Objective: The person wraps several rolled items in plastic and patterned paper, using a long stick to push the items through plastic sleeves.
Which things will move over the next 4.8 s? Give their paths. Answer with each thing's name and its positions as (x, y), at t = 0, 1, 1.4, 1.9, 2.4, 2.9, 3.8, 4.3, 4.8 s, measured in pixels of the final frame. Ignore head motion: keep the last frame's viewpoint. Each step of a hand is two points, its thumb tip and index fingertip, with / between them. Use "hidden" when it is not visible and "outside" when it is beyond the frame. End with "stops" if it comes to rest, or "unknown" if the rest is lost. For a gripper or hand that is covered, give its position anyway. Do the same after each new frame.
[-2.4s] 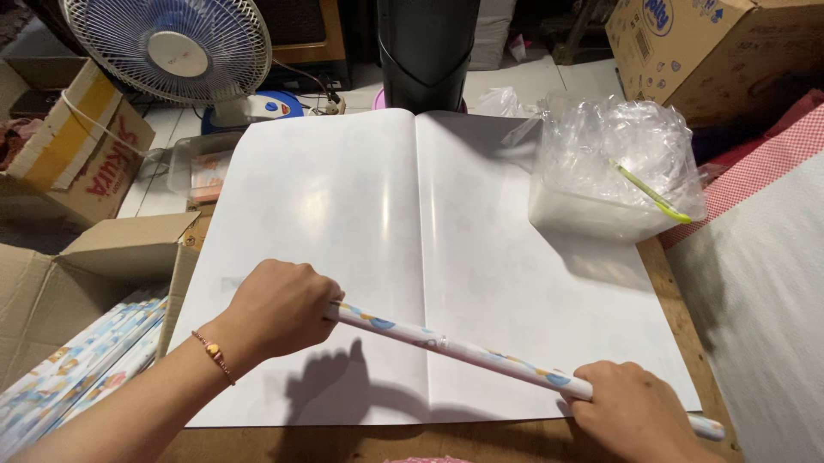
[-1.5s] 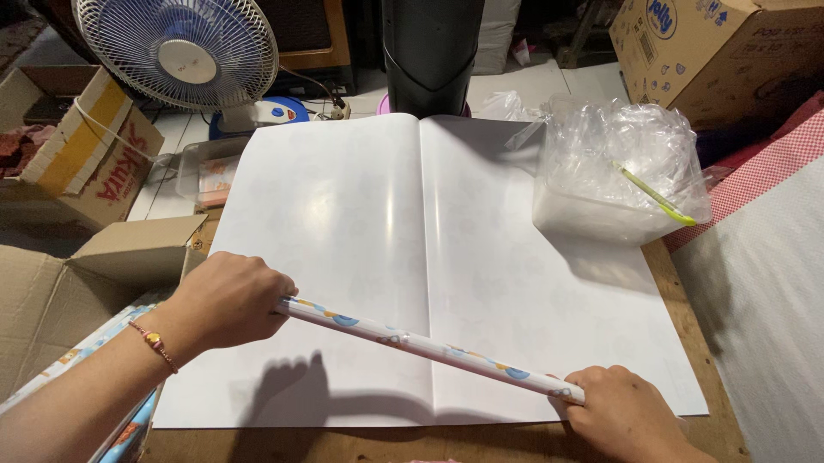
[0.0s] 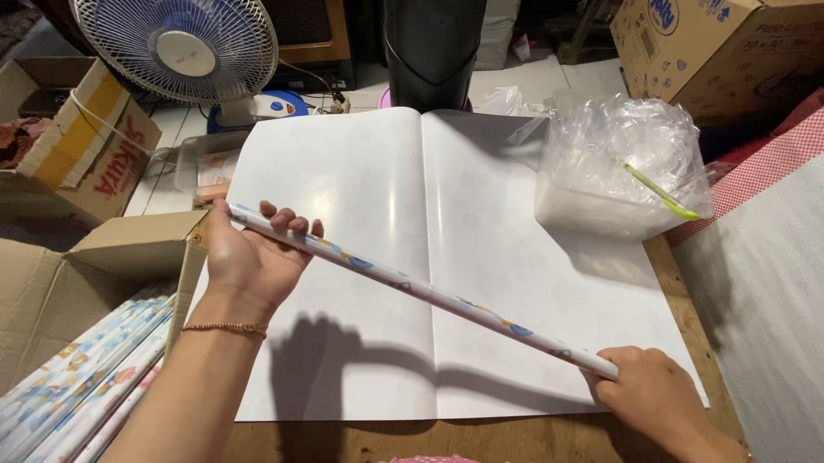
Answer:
rolled patterned wrapping paper in clear sleeve: (431, 295) (461, 260) (467, 256) (459, 248) (433, 289) (415, 273) (386, 279) (393, 268) (386, 295)
left hand: (221, 202)/(276, 204) (185, 156)/(266, 140) (220, 128)/(218, 144) (130, 89)/(202, 125) (194, 209)/(228, 220) (191, 208)/(185, 217) (197, 232)/(246, 231) (252, 202)/(274, 213) (92, 228)/(143, 233)
right hand: (599, 380)/(602, 392) (627, 342)/(637, 353) (629, 328)/(651, 350) (640, 310)/(655, 327) (600, 341)/(612, 345) (594, 319)/(608, 323) (548, 319)/(558, 321) (563, 333)/(569, 335) (575, 339)/(590, 345)

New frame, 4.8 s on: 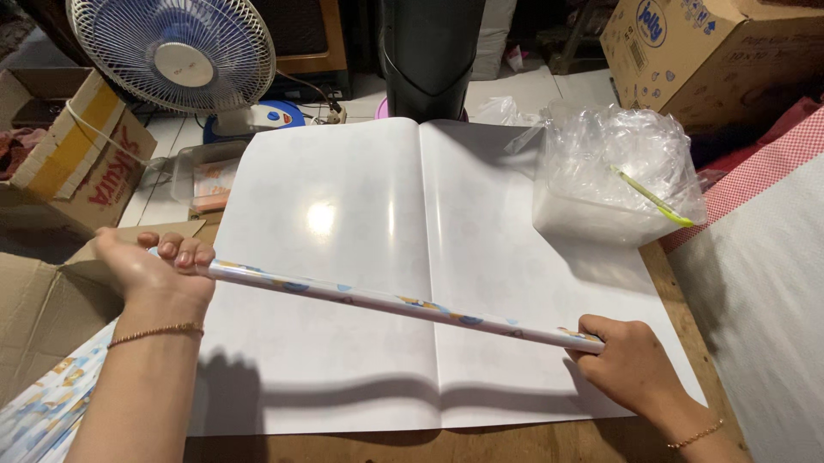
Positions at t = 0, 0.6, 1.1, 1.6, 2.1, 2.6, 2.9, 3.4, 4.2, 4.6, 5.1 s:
rolled patterned wrapping paper in clear sleeve: (386, 304) (385, 294) (385, 312) (389, 313) (359, 310) (398, 292) (377, 312) (361, 327) (364, 314) (364, 314) (384, 306)
green pen-like stick: (651, 198) (651, 198) (651, 198) (651, 198) (651, 198) (651, 198) (657, 200) (665, 186) (620, 274) (602, 281) (594, 274)
left hand: (93, 241)/(145, 245) (166, 207)/(190, 208) (151, 236)/(174, 234) (130, 239)/(176, 249) (244, 280)/(263, 278) (183, 288)/(201, 280) (172, 301)/(201, 296) (125, 318)/(153, 321) (135, 352)/(149, 329) (139, 354)/(149, 334) (159, 342)/(170, 322)
right hand: (573, 345)/(587, 351) (549, 373)/(561, 383) (572, 374)/(579, 375) (574, 363)/(588, 353) (509, 352)/(520, 344) (616, 275)/(618, 272) (674, 217)/(685, 219) (674, 189)/(679, 183) (662, 249)/(650, 264) (635, 265)/(620, 280) (614, 264)/(600, 278)

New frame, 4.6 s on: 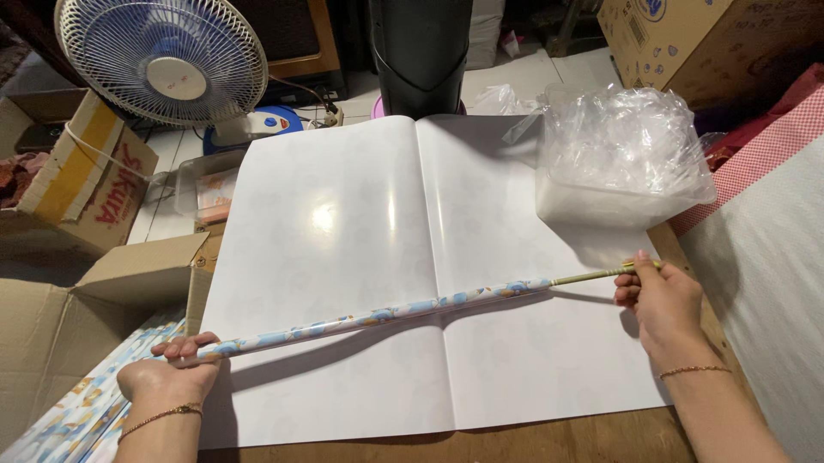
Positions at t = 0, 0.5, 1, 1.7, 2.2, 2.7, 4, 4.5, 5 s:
rolled patterned wrapping paper in clear sleeve: (369, 318) (389, 309) (386, 304) (388, 303) (400, 304) (327, 309) (372, 336) (374, 338) (348, 329)
green pen-like stick: (608, 273) (599, 266) (597, 332) (603, 327) (607, 335) (571, 362) (628, 302) (583, 304) (597, 332)
left hand: (148, 372)/(156, 353) (167, 360)/(175, 339) (190, 346)/(195, 330) (165, 340)/(203, 326) (199, 324)/(212, 321) (291, 287)/(309, 292) (351, 350)/(322, 349) (351, 349)/(323, 349) (337, 347)/(320, 340)
right hand: (642, 253)/(627, 270) (620, 254)/(606, 268) (568, 274)/(566, 279) (587, 271)/(580, 274) (580, 281)/(576, 281) (527, 321)/(521, 338) (666, 271)/(636, 295) (597, 272)/(579, 300) (551, 269)/(549, 295)

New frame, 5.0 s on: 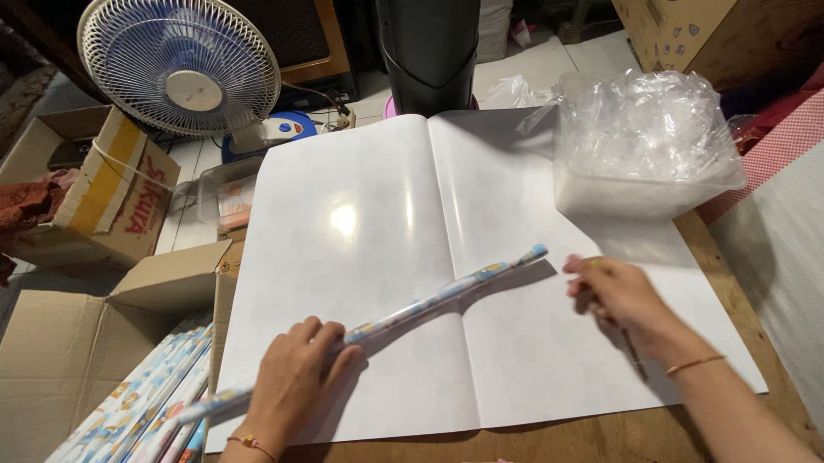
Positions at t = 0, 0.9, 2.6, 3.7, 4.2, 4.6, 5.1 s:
rolled patterned wrapping paper in clear sleeve: (367, 332) (386, 342) (83, 407) hidden hidden hidden hidden
green pen-like stick: (621, 328) (602, 326) (599, 322) (606, 322) (607, 324) (610, 324) (595, 319)
left hand: (356, 351)/(340, 343) (367, 367)/(358, 346) (79, 458)/(51, 444) (194, 430)/(166, 395) (202, 406)/(184, 374) (194, 414)/(188, 368) (272, 320)/(240, 307)
right hand: (570, 265)/(569, 291) (559, 270)/(559, 285) (578, 258)/(568, 273) (583, 259)/(573, 273) (583, 260)/(573, 273) (586, 259)/(578, 273) (568, 256)/(561, 269)

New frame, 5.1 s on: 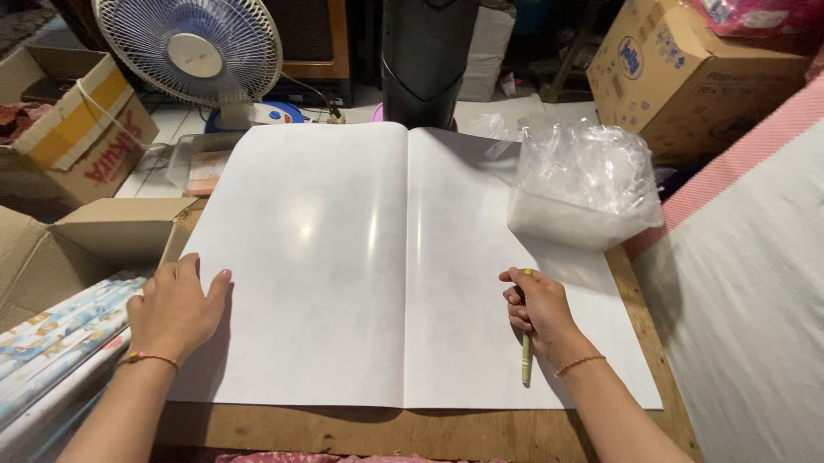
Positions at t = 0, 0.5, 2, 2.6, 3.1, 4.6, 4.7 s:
green pen-like stick: (527, 329) (533, 316) (520, 323) (538, 299) (567, 208) stops
left hand: (224, 280)/(194, 264) (229, 253)/(175, 238) (209, 278)/(162, 261) (227, 296)/(178, 273) (215, 301)/(165, 273) (286, 333)/(275, 350) (284, 330)/(274, 348)
right hand: (514, 270)/(505, 281) (528, 254)/(516, 269) (514, 260)/(503, 275) (585, 247)/(562, 254) (556, 227)/(592, 199) (301, 327)/(301, 339) (297, 331)/(304, 346)

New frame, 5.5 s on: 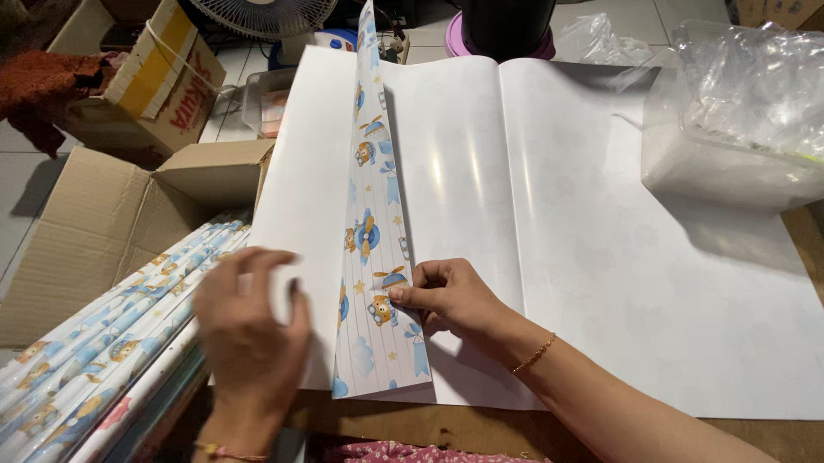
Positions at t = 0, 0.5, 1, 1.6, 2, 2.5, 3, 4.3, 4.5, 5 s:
white-backed bear-print paper sheet: (373, 231) (351, 232) (361, 232) (363, 231) (301, 237) (302, 236) (303, 235) (292, 221) (292, 221) hidden
left hand: (301, 291)/(285, 264) (390, 281)/(345, 267) (383, 288)/(353, 288) (352, 279)/(346, 281) (265, 280)/(258, 286) (258, 299)/(247, 311) (268, 304)/(251, 312) (406, 248)/(326, 214) (383, 250)/(326, 223) (302, 246)/(290, 258)
right hand: (393, 291)/(411, 303) (400, 270)/(383, 301) (386, 311)/(376, 308) (392, 297)/(390, 316) (398, 289)/(406, 308) (397, 292)/(410, 308) (401, 286)/(411, 304) (402, 293)/(414, 302) (408, 279)/(408, 291) (607, 177)/(651, 129)

